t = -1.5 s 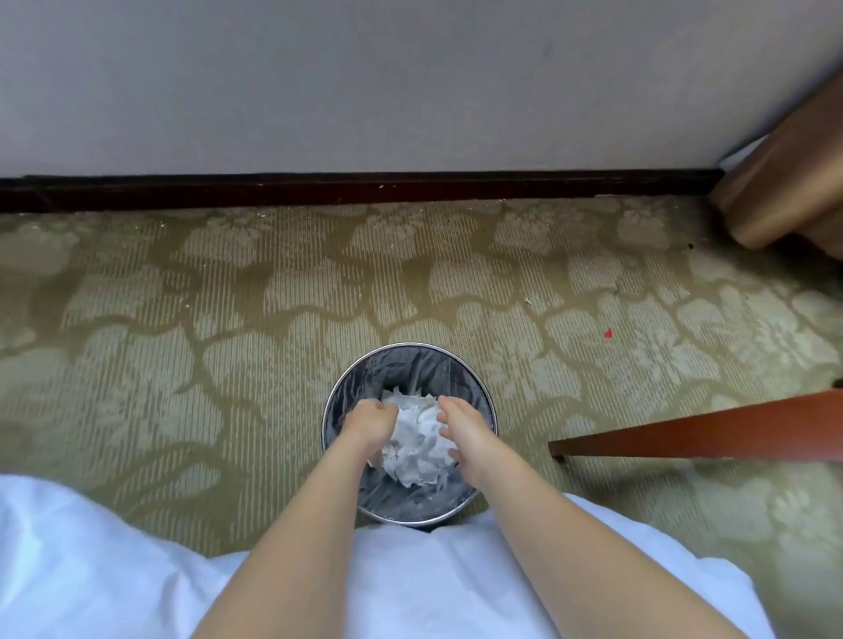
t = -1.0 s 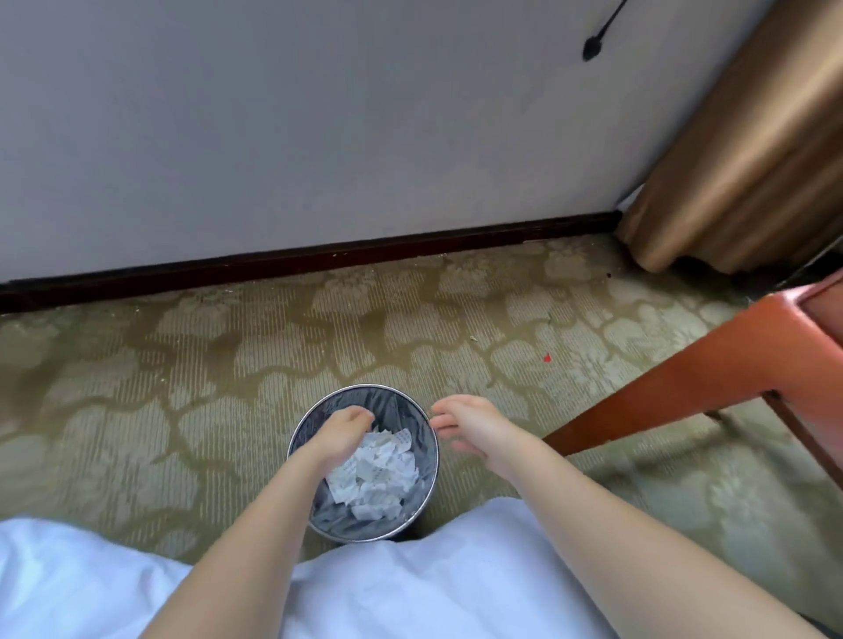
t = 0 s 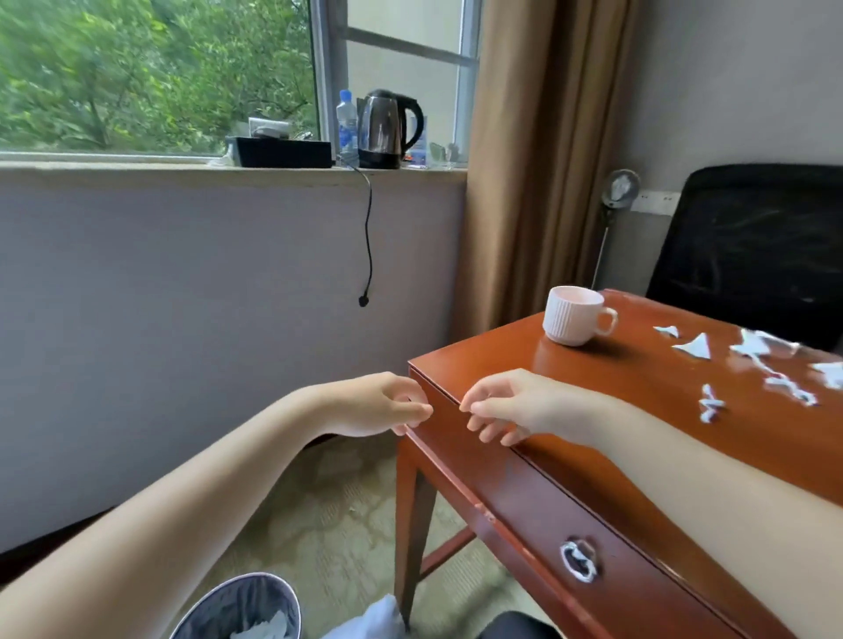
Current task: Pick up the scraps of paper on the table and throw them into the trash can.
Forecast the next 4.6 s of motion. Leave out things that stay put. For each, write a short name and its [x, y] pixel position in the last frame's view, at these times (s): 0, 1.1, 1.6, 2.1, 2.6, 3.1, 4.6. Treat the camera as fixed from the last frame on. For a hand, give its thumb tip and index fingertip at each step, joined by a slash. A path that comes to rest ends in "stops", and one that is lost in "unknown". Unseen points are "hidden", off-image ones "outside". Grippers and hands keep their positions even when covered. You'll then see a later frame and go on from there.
bunch of thin white paper strips: [698, 349] [698, 349] [706, 348] [751, 358] [751, 370] [737, 373] [714, 354]
bunch of small white paper scraps: [827, 374] [827, 374] outside [793, 385] [772, 388] [782, 388] [826, 400]
left hand: [434, 406]/[433, 417] [745, 384]/[696, 337] [745, 350]/[702, 313] [775, 358]/[773, 343] [762, 351]/[749, 356] [754, 354]/[738, 354] [711, 307]/[710, 326]
right hand: [468, 404]/[458, 411] [802, 387]/outside [786, 365]/outside [785, 372]/[787, 360] [768, 378]/[788, 354] [797, 367]/[798, 372] [839, 364]/outside

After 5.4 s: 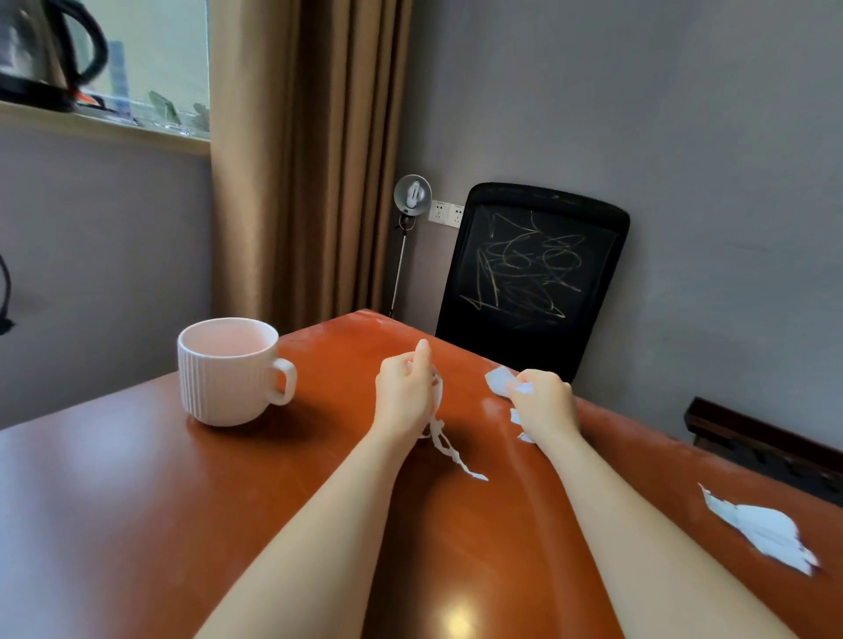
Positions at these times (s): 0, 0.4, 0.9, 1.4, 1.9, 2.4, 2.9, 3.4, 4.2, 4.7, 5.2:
bunch of thin white paper strips: [436, 419] [439, 479] outside hidden hidden hidden outside outside hidden hidden hidden
bunch of small white paper scraps: [514, 402] [517, 462] outside outside hidden hidden outside outside hidden hidden hidden
left hand: [419, 336]/[424, 382] [423, 387]/[432, 442] [320, 549]/outside unknown
right hand: [520, 379]/[515, 401] [520, 427]/[512, 448] [511, 595]/outside outside unknown

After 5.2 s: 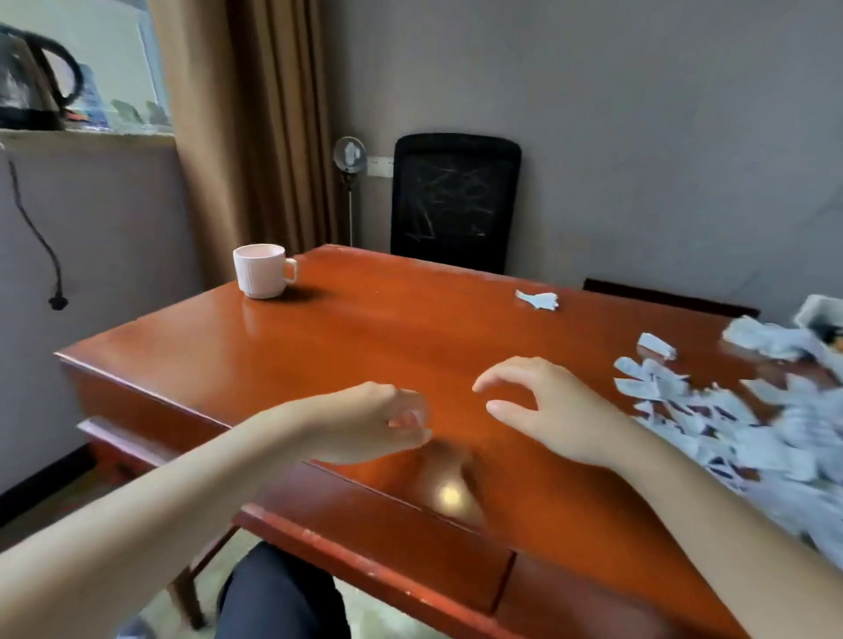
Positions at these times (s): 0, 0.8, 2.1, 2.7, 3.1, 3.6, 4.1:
bunch of pointed paper scraps: [652, 395] [652, 395] [624, 390] [610, 367] [600, 318] [454, 280] [111, 311]
bunch of paper scraps with long tail: [698, 422] [698, 422] [657, 409] [677, 367] [678, 309] [532, 275] [239, 289]
left hand: [437, 429]/[440, 429] [714, 466]/[703, 415] [625, 388]/[611, 395] [605, 355]/[594, 373] [608, 304]/[599, 333] [468, 260]/[460, 293] [138, 292]/[130, 323]
right hand: [483, 398]/[467, 388] [721, 473]/[735, 418] [655, 401]/[655, 395] [699, 349]/[708, 371] [703, 288]/[731, 311] [522, 245]/[535, 258] [196, 257]/[200, 272]

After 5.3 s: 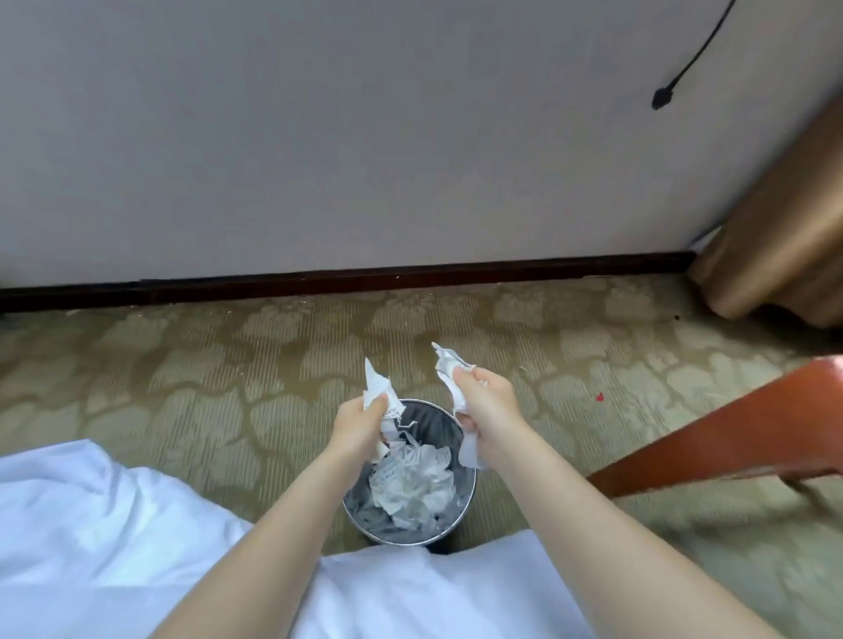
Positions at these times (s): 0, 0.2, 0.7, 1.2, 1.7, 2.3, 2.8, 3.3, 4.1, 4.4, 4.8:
bunch of pointed paper scraps: [382, 402] [381, 407] [381, 458] hidden hidden hidden hidden hidden hidden hidden hidden
bunch of paper scraps with long tail: [457, 389] [438, 399] [419, 441] hidden hidden hidden hidden hidden hidden hidden hidden
left hand: [382, 395]/[388, 416] [382, 404]/[384, 423] [384, 455]/[388, 466] [430, 427]/[427, 432] [641, 475]/[609, 453] unknown
right hand: [452, 374]/[465, 389] [438, 394]/[438, 404] [419, 436]/[414, 442] [461, 444]/[457, 443] [701, 480]/[669, 450] unknown

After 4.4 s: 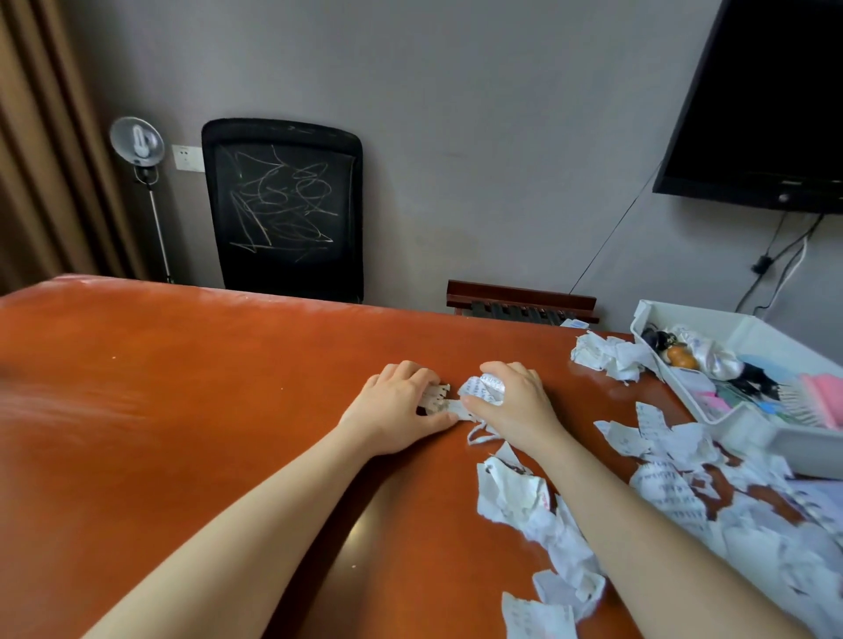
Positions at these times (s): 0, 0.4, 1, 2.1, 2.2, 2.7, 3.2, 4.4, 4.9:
torn printed paper scrap: [433, 397] [433, 394] [444, 398] [408, 373] [397, 361] [159, 343] outside hidden hidden
bunch of handwritten paper scraps: [481, 395] [483, 393] [481, 393] [514, 346] [498, 336] [198, 352] outside hidden hidden
left hand: [458, 411]/[443, 376] [453, 386]/[438, 382] [458, 394]/[451, 391] [397, 357]/[407, 388] [384, 343]/[389, 380] [125, 313]/[139, 372] unknown
right hand: [464, 389]/[479, 361] [465, 386]/[486, 356] [473, 386]/[483, 363] [504, 313]/[499, 321] [487, 303]/[482, 313] [258, 292]/[251, 310] outside unknown

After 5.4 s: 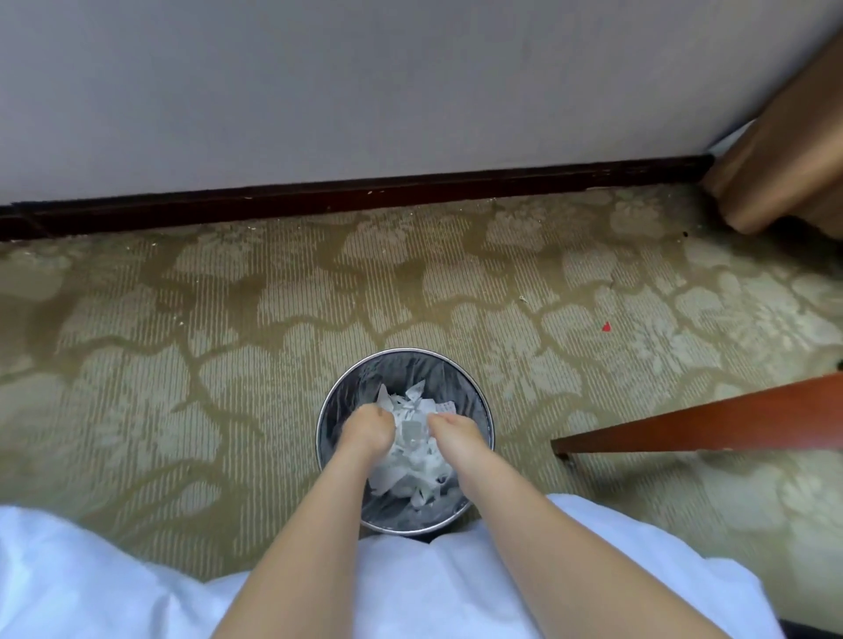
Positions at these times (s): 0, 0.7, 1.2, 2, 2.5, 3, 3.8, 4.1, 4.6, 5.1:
left hand: [377, 413]/[378, 424] [621, 381]/[582, 378] unknown
right hand: [434, 420]/[424, 424] [690, 394]/[663, 395] unknown

